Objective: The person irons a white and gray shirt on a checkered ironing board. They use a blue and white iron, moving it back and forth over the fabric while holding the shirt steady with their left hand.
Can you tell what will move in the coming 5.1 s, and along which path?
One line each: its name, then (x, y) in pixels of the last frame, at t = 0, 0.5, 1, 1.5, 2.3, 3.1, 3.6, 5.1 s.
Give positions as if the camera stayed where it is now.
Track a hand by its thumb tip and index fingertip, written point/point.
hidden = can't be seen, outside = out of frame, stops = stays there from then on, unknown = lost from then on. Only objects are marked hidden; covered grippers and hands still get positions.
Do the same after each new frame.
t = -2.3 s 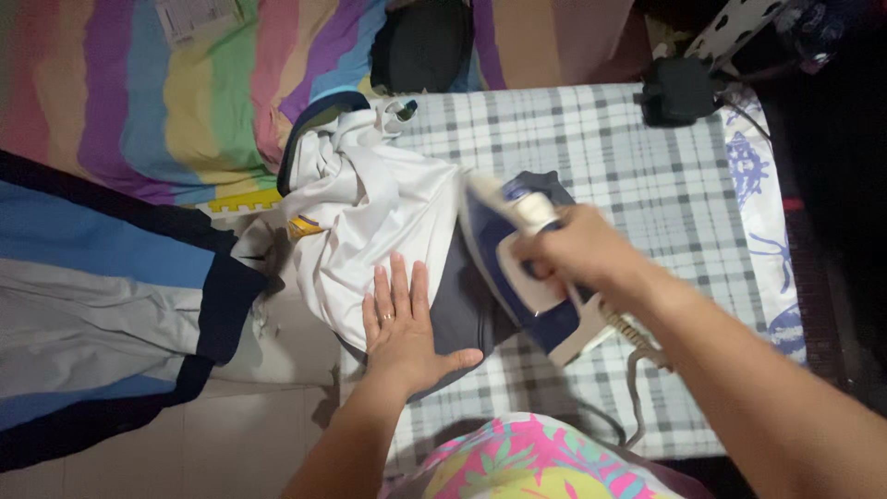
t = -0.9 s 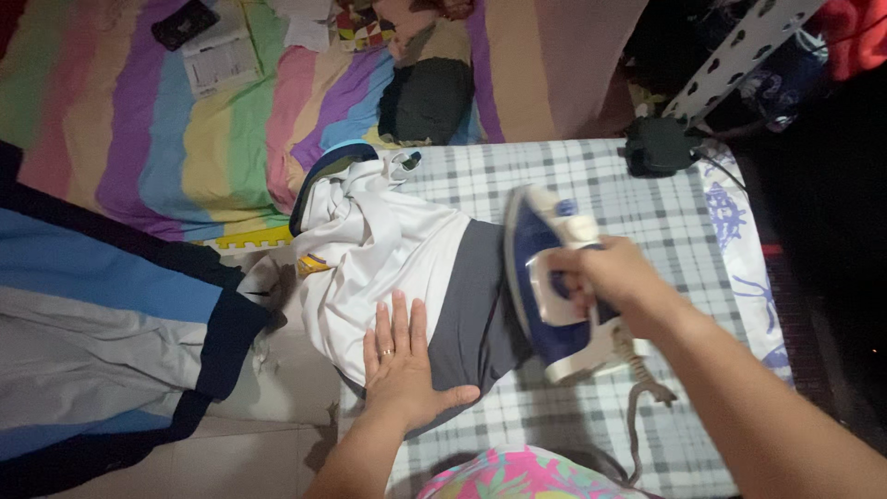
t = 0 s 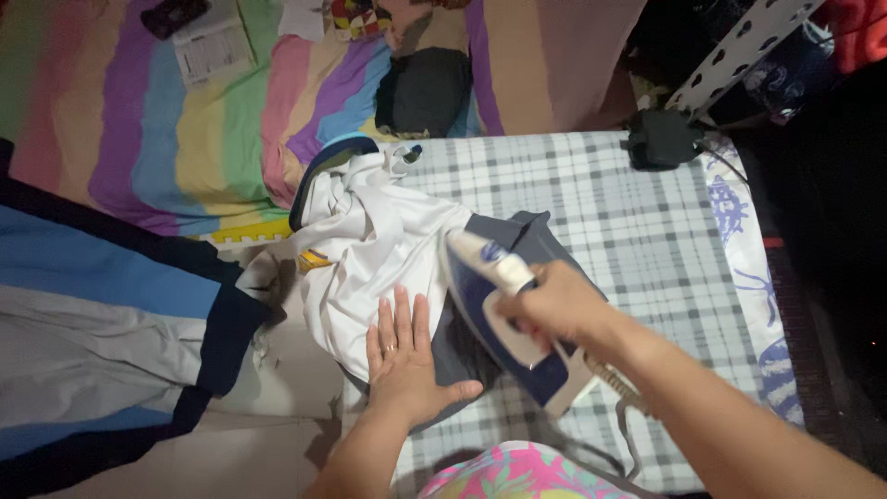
blue and white iron: (516, 319) (656, 301) (695, 309) (715, 299) (715, 299) (715, 299) (715, 299) (636, 300)
left hand: (479, 393)/(414, 294) (479, 394)/(413, 296) (479, 392)/(427, 303) (490, 421)/(470, 325) (487, 329)/(491, 287) (483, 262)/(470, 245) (479, 216)/(464, 218) (477, 370)/(419, 300)
right hand: (501, 308)/(512, 311) (653, 281)/(671, 295) (657, 282)/(670, 260) (607, 321)/(628, 316) (587, 261)/(598, 238) (550, 247)/(563, 246) (568, 211)/(587, 219) (621, 294)/(651, 286)

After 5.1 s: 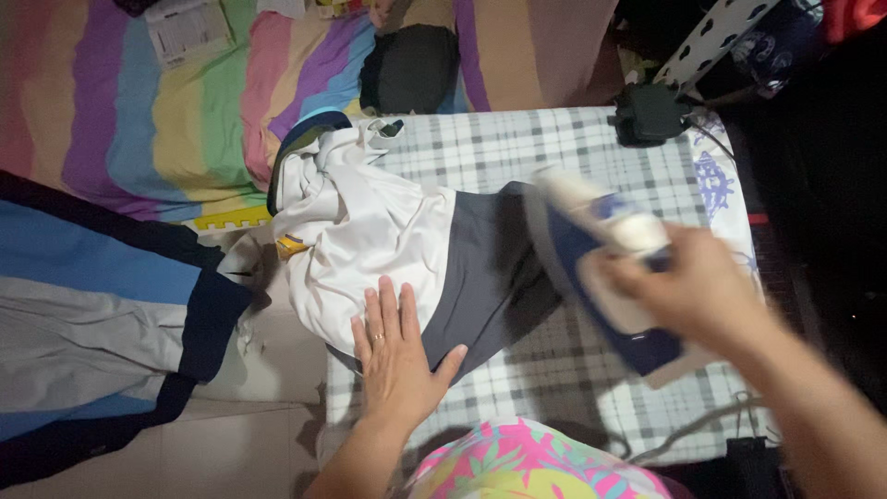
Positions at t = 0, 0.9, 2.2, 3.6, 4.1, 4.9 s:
blue and white iron: (621, 277) (550, 331) (608, 255) (534, 305) (595, 277) (587, 247)
left hand: (461, 350)/(402, 280) (464, 364)/(395, 287) (466, 373)/(391, 279) stops
right hand: (606, 270)/(635, 262) (540, 334)/(558, 319) (594, 242)/(616, 245) (521, 300)/(536, 281) (583, 273)/(595, 262) (578, 236)/(593, 236)

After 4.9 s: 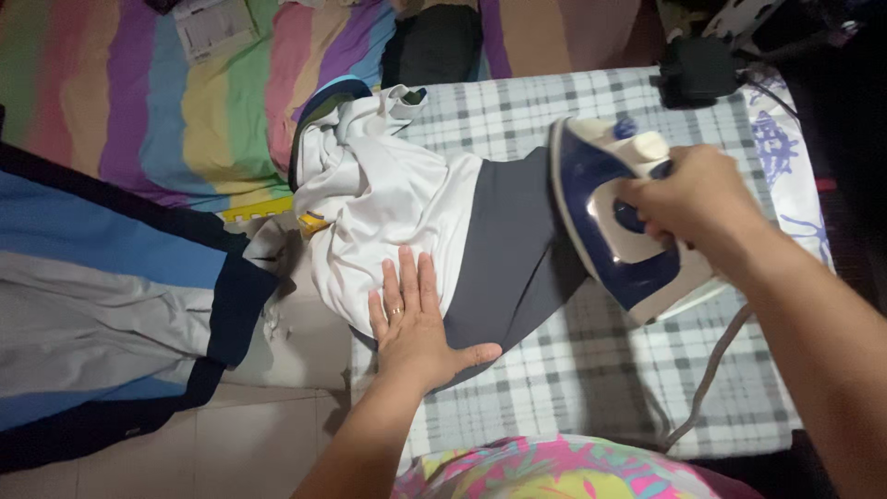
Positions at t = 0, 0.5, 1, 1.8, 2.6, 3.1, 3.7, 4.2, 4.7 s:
blue and white iron: (626, 219) (572, 315) (602, 221) (553, 303) (622, 269) (565, 268) (588, 254) (562, 262) (581, 204)
right hand: (620, 201)/(637, 202) (553, 324)/(577, 313) (598, 204)/(616, 199) (536, 298)/(558, 279) (607, 266)/(618, 254) (561, 260)/(578, 249) (574, 252)/(582, 239) (560, 249)/(573, 239) (582, 178)/(601, 182)

